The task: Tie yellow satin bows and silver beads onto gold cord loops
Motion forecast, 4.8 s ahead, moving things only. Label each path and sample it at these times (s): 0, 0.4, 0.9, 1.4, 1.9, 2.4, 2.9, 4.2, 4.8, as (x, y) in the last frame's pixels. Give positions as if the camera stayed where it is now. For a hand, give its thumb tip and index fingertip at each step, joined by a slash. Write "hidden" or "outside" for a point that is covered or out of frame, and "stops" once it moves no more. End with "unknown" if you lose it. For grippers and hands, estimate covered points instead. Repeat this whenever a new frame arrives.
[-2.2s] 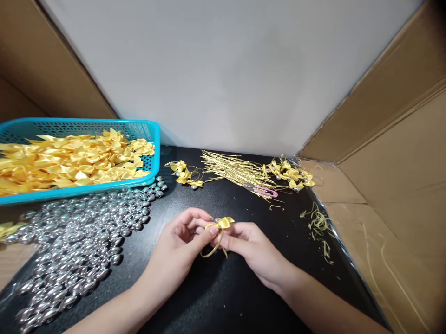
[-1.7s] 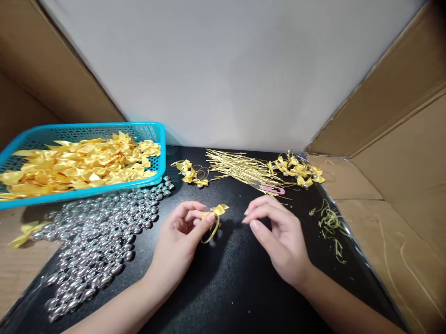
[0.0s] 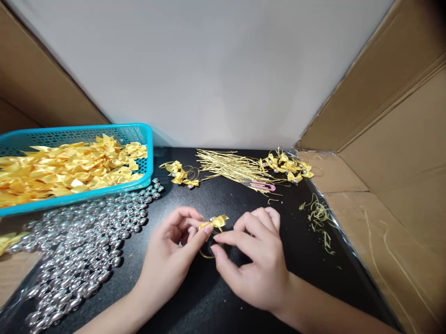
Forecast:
left hand: (211, 226)/(201, 221) (213, 229)/(202, 225) (215, 228)/(203, 226) (212, 227)/(202, 226) (211, 231)/(206, 231) (208, 224)/(200, 224) (211, 228)/(203, 230) (209, 226)/(200, 225) (211, 226)/(203, 228)
right hand: (220, 239)/(220, 244) (220, 235)/(219, 244) (220, 234)/(227, 248) (220, 234)/(227, 244) (220, 231)/(231, 246) (223, 245)/(224, 256) (224, 232)/(221, 240) (224, 235)/(228, 243) (223, 232)/(230, 250)

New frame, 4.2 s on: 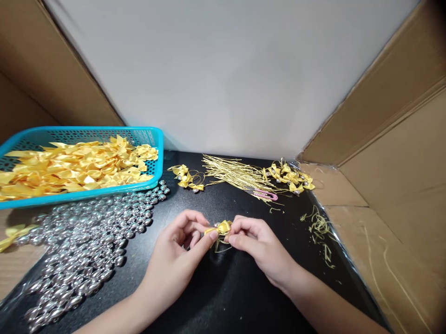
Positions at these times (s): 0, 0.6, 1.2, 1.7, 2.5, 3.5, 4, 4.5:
yellow satin bow with silver bead and gold cord loop: (220, 229) (221, 230) (221, 229) (220, 228) (216, 224) (219, 231) (227, 242) (219, 230)
left hand: (215, 229)/(206, 228) (217, 230)/(209, 232) (216, 232)/(208, 232) (215, 229)/(205, 229) (214, 225)/(203, 224) (214, 230)/(207, 237) (216, 250)/(217, 258) (211, 235)/(212, 239)
right hand: (229, 239)/(233, 247) (228, 237)/(235, 255) (225, 242)/(232, 254) (223, 247)/(227, 254) (231, 258)/(232, 260) (232, 247)/(234, 256) (238, 228)/(239, 238) (236, 243)/(237, 253)

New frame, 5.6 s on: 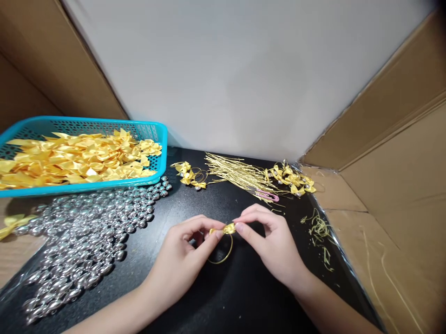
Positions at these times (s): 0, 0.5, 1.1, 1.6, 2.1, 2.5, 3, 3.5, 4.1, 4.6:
yellow satin bow with silver bead and gold cord loop: (225, 230) (223, 228) (225, 230) (225, 231) (226, 239) (225, 240) (228, 241) (231, 244) (236, 258) (237, 258)
left hand: (222, 232)/(225, 235) (218, 230)/(222, 233) (214, 233)/(224, 233) (224, 233)/(225, 238) (228, 238)/(229, 244) (231, 241)/(226, 244) (229, 242)/(223, 250) (228, 244)/(220, 253) (233, 257)/(223, 264) (234, 256)/(221, 265)
right hand: (236, 226)/(233, 228) (237, 238)/(234, 242) (220, 250)/(227, 255) (235, 225)/(230, 223) (230, 233)/(229, 237) (230, 235)/(230, 240) (232, 230)/(235, 236) (234, 220)/(238, 224) (246, 203)/(249, 207) (251, 202)/(255, 204)

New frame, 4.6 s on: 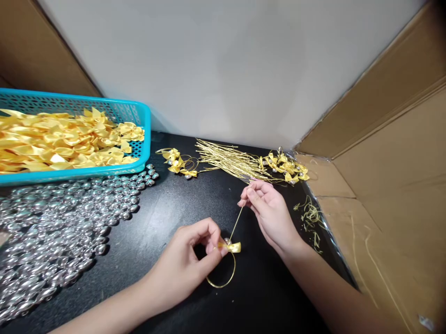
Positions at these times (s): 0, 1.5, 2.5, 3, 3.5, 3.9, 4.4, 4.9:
left hand: (226, 245)/(213, 255) (231, 255)/(226, 244) (231, 247)/(230, 249) (228, 250)/(227, 256) (227, 243)/(223, 248) (227, 250)/(223, 246) (224, 250)/(222, 249) (221, 253)/(221, 253)
right hand: (245, 190)/(249, 192) (244, 193)/(249, 196) (245, 191)/(249, 195) (244, 191)/(248, 196) (241, 195)/(246, 199) (234, 223)/(222, 220) (231, 241)/(227, 249) (233, 237)/(243, 250)

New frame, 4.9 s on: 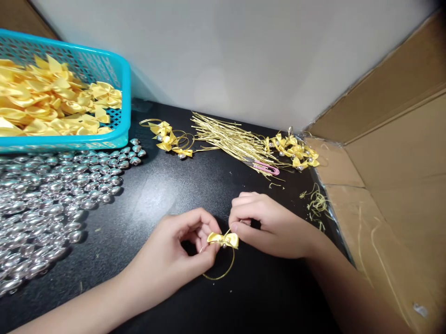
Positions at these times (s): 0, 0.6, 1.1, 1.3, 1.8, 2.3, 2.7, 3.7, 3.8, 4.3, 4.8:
yellow satin bow with silver bead and gold cord loop: (224, 240) (223, 240) (219, 230) (219, 230) (217, 232) (214, 232) (212, 229) (212, 226) stops
left hand: (219, 244)/(219, 244) (219, 244)/(219, 244) (219, 233)/(215, 236) (219, 235)/(213, 239) (216, 237)/(213, 241) (208, 230)/(210, 238) (209, 230)/(210, 233) (205, 226)/(206, 234) stops
right hand: (233, 228)/(245, 243) (230, 231)/(241, 247) (235, 219)/(232, 226) (229, 229)/(226, 234) (226, 228)/(224, 236) (222, 221)/(220, 229) (218, 221)/(220, 228) (216, 222)/(218, 227) (217, 222)/(218, 228) (218, 220)/(216, 224) (216, 218)/(213, 224)

